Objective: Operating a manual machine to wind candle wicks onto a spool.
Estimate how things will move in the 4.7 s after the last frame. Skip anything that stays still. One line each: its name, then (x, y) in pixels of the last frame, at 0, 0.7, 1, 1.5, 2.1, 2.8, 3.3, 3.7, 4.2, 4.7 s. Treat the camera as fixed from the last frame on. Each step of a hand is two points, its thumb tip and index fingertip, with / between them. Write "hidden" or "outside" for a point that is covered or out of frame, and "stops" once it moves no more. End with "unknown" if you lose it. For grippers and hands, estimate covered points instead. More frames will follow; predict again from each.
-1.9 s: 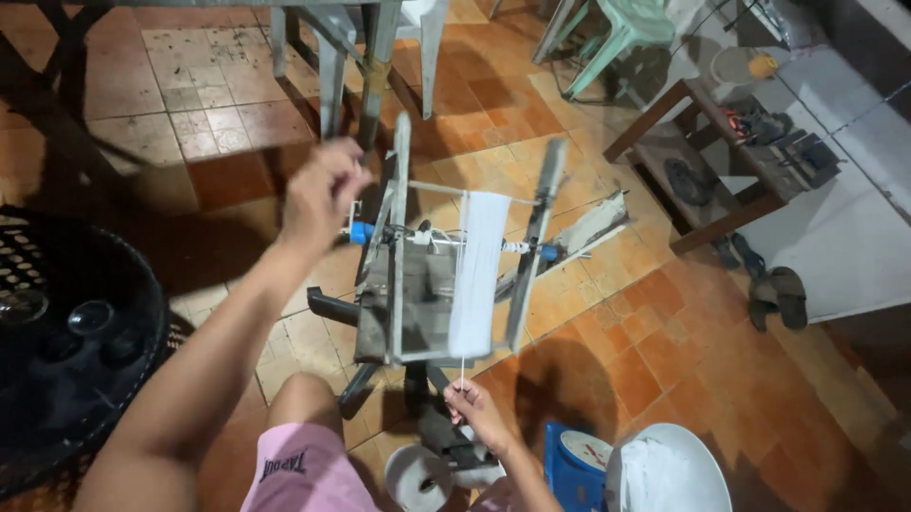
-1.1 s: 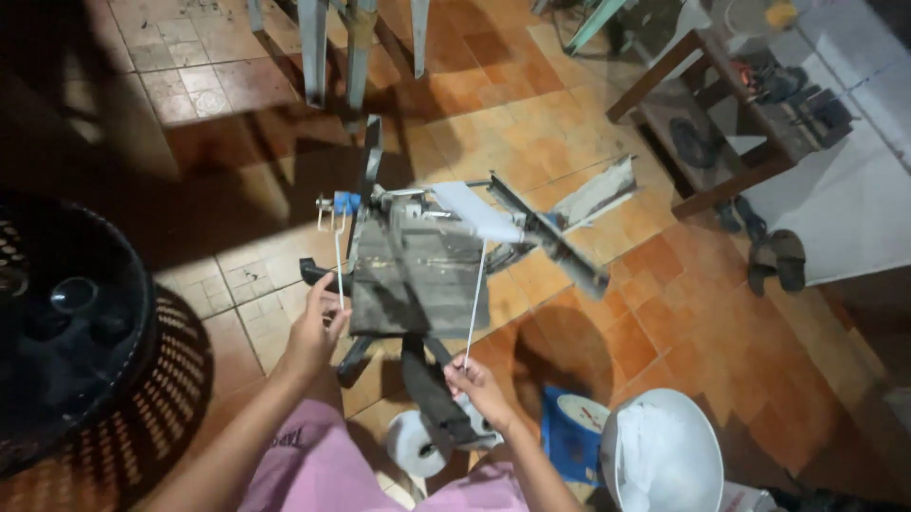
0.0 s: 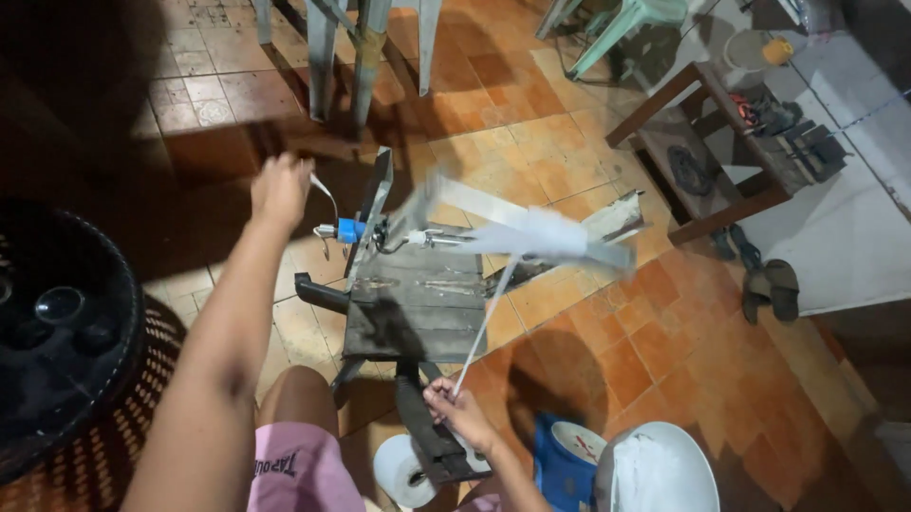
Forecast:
winding reel frame with white wick: (491, 235) (467, 266) (465, 271) (481, 213) (464, 262) (474, 274) (473, 248) (475, 259) (475, 273) (472, 246)
thin white crank rod: (322, 189) (348, 265) (329, 168) (313, 205) (360, 283) (332, 169) (344, 280) (365, 256) (328, 158) (342, 268)
white wick strand: (481, 330) (451, 362) (452, 381) (473, 330) (459, 355) (483, 375) (469, 332) (457, 363) (477, 385) (469, 337)
left hand: (307, 173)/(310, 176) (384, 285)/(389, 281) (335, 124)/(330, 111) (300, 201)/(286, 191) (384, 323)/(399, 303) (313, 128)/(335, 115) (354, 321)/(343, 290) (388, 286)/(397, 271) (312, 120)/(329, 95) (331, 276)/(352, 320)

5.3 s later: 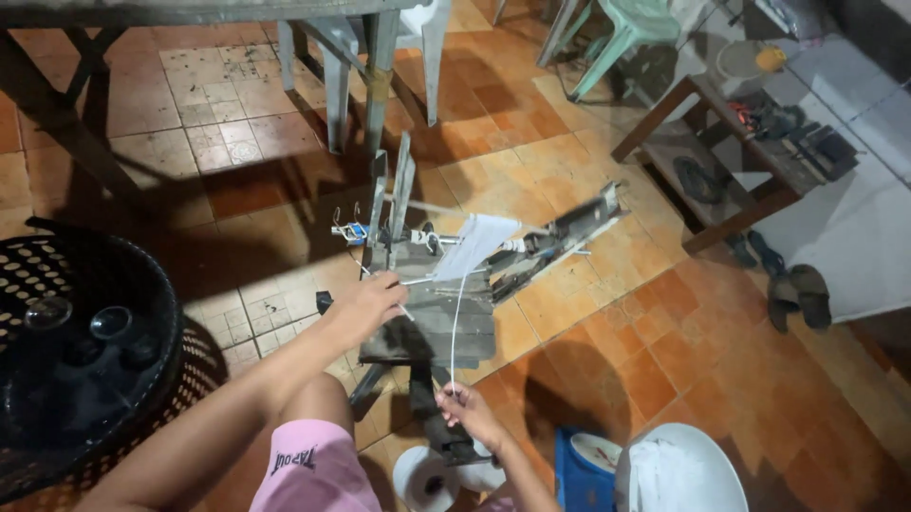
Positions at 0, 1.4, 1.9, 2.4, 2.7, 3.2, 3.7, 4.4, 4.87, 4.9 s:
winding reel frame with white wick: (463, 245) (461, 251) (465, 263) (463, 232) (457, 247) (467, 265) (466, 230) (473, 255) (478, 266) (486, 264)
thin white crank rod: (377, 284) (347, 272) (329, 174) (335, 276) (366, 287) (330, 173) (340, 257) (353, 205) (330, 180) (331, 189)
white wick strand: (455, 334) (459, 360) (465, 380) (463, 339) (463, 344) (478, 370) (462, 344) (462, 363) (487, 360) (489, 352)
left hand: (400, 307)/(394, 307) (355, 307)/(364, 282) (322, 121)/(322, 113) (333, 296)/(336, 275) (395, 332)/(397, 310) (327, 135)/(327, 115) (340, 268)/(332, 272) (357, 186)/(360, 182) (313, 167)/(325, 142) (313, 173)/(325, 151)

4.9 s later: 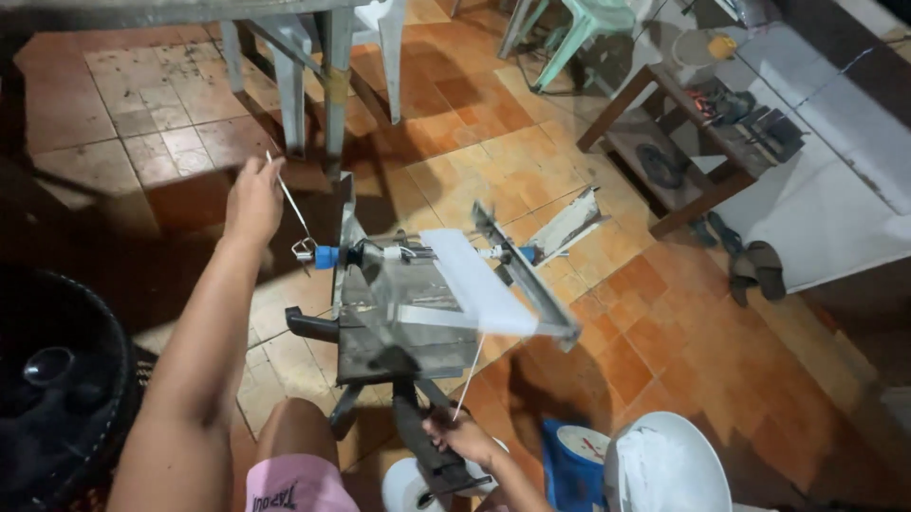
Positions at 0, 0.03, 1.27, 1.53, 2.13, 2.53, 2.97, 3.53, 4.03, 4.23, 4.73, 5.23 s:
winding reel frame with white wick: (455, 280) (463, 278) (443, 283) (473, 241) (441, 272) (445, 284) (445, 230) (445, 274) (476, 250) (444, 236) (444, 272) (461, 283)
thin white crank rod: (290, 199) (292, 207) (289, 187) (300, 221) (334, 307) (290, 193) (294, 271) (326, 255) (297, 212) (303, 278) (326, 282) (302, 199)
white wick strand: (470, 375) (472, 367) (462, 396) (475, 340) (450, 373) (465, 393) (451, 360) (449, 379) (481, 345) (452, 359) (451, 369) (479, 383)
left hand: (269, 186)/(282, 158) (270, 192)/(283, 167) (270, 157)/(283, 137) (280, 213)/(287, 218) (342, 350)/(358, 326) (279, 145)/(278, 127) (289, 273)/(294, 282) (323, 258)/(334, 264) (287, 215)/(290, 189) (309, 282)/(317, 287) (345, 282)/(360, 291) (282, 176)/(289, 145)
right hand: (430, 429)/(428, 426) (424, 423)/(432, 430) (431, 433)/(428, 428) (424, 422)/(431, 428) (427, 427)/(434, 434) (428, 409)/(434, 405) (427, 411)/(432, 417) (426, 423)/(433, 430) stops

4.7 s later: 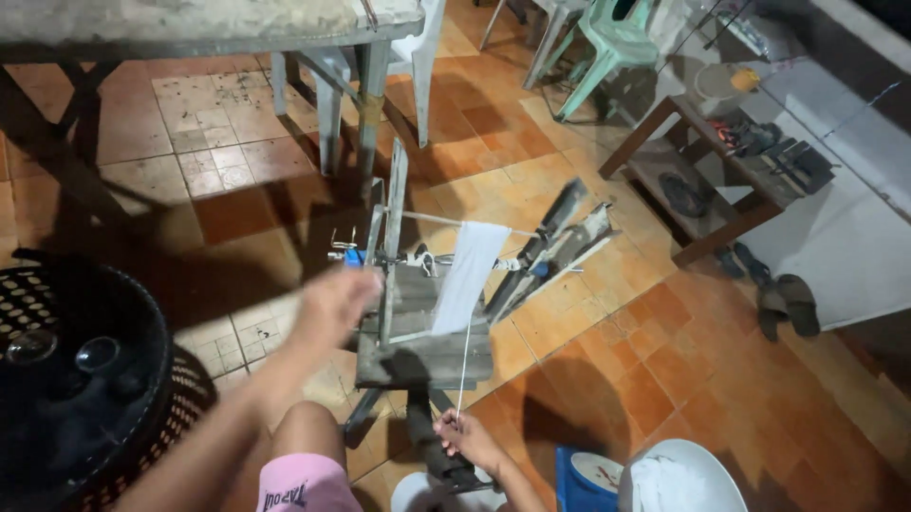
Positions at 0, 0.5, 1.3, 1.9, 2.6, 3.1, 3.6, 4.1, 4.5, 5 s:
winding reel frame with white wick: (458, 270) (476, 290) (458, 274) (462, 290) (467, 261) (463, 277) (500, 253) (465, 270) (463, 279) (473, 272)
thin white crank rod: (353, 273) (335, 206) (341, 292) (333, 199) (355, 310) (348, 204) (327, 231) (366, 319) (384, 313) (389, 329)
white wick strand: (463, 373) (490, 390) (463, 377) (485, 406) (472, 345) (466, 398) (503, 344) (475, 344) (472, 374) (474, 350)
left hand: (370, 273)/(382, 284) (319, 185)/(328, 158) (341, 316)/(347, 289) (319, 167)/(326, 143) (367, 358)/(375, 344) (349, 170)/(355, 161) (303, 220)/(304, 221) (372, 369)/(385, 353) (355, 336)/(366, 310) (386, 327)/(384, 326)
right hand: (435, 426)/(440, 433) (439, 424)/(441, 429) (438, 427)/(444, 431) (452, 441)/(449, 426) (442, 421)/(444, 428) (448, 421)/(452, 433) (452, 415)/(454, 425) (451, 406)/(454, 403) (455, 412)/(455, 409) (457, 414)/(457, 413)

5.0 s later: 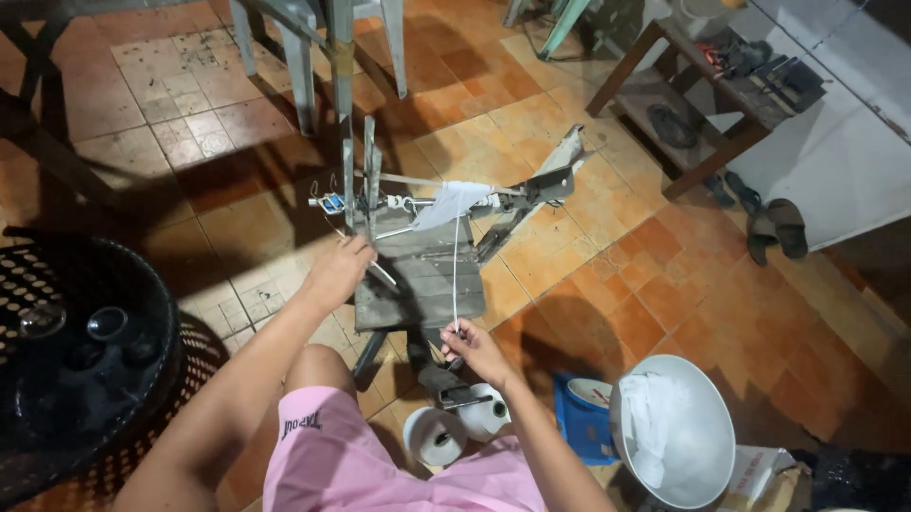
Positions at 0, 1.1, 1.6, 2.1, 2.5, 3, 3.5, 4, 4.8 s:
winding reel frame with white wick: (448, 203) (482, 186) (436, 200) (434, 216) (447, 227) (467, 185) (436, 194) (428, 209) (431, 213)
thin white crank rod: (373, 265) (317, 181) (309, 247) (275, 149) (271, 169) (279, 191) (316, 250) (322, 227) (310, 144)
white wick strand: (455, 277) (478, 272) (460, 273) (459, 309) (473, 302) (476, 252) (455, 283) (467, 282) (472, 306)
left hand: (370, 263)/(368, 262) (307, 176)/(317, 167) (301, 278)/(301, 266) (247, 97)/(251, 103) (222, 133)/(236, 137) (240, 184)/(250, 204) (306, 282)/(313, 293) (337, 255)/(324, 275) (311, 112)/(317, 108)
right hand: (444, 336)/(445, 335) (446, 326)/(443, 341) (452, 314)/(445, 335) (461, 307)/(456, 330) (462, 313)/(455, 338) (455, 316)/(447, 340) (455, 326)/(449, 349) (468, 330)/(461, 352) (471, 328)/(464, 351)

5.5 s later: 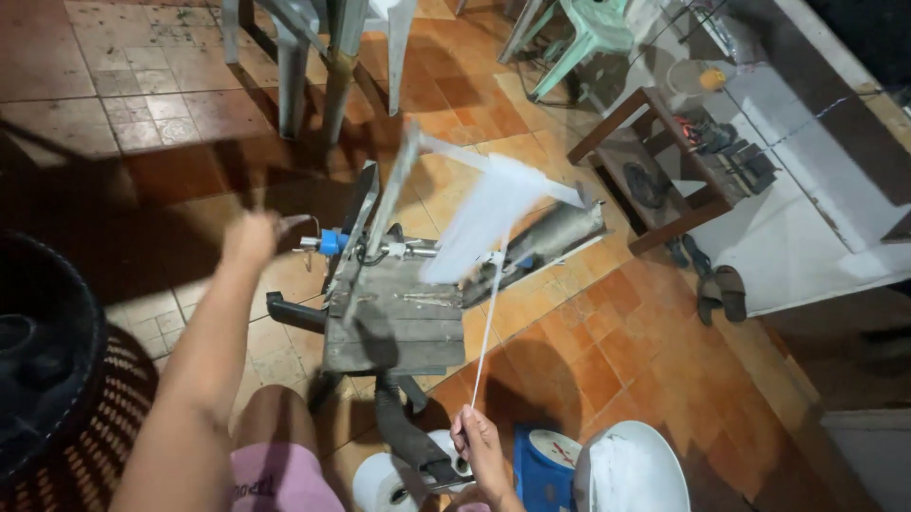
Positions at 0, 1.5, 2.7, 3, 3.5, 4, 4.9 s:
winding reel frame with white wick: (463, 225) (443, 255) (456, 258) (458, 268) (452, 278) (475, 232) (465, 270)
thin white crank rod: (295, 220) (312, 275) (374, 279) (375, 306) (318, 179) (305, 209) (362, 238)
white wick strand: (488, 327) (470, 352) (461, 352) (462, 363) (467, 396) (472, 330) (437, 367)
left hand: (281, 224)/(272, 237) (304, 299)/(323, 303) (362, 307)/(392, 276) (383, 311)/(405, 304) (311, 138)/(321, 122) (271, 218)/(299, 195) (378, 234)/(372, 235)
right hand: (467, 408)/(457, 432) (464, 415)/(454, 440) (468, 425)/(459, 450) (464, 423)/(456, 452) (463, 412)/(456, 439) (439, 402)/(432, 427) (426, 404)/(422, 427)

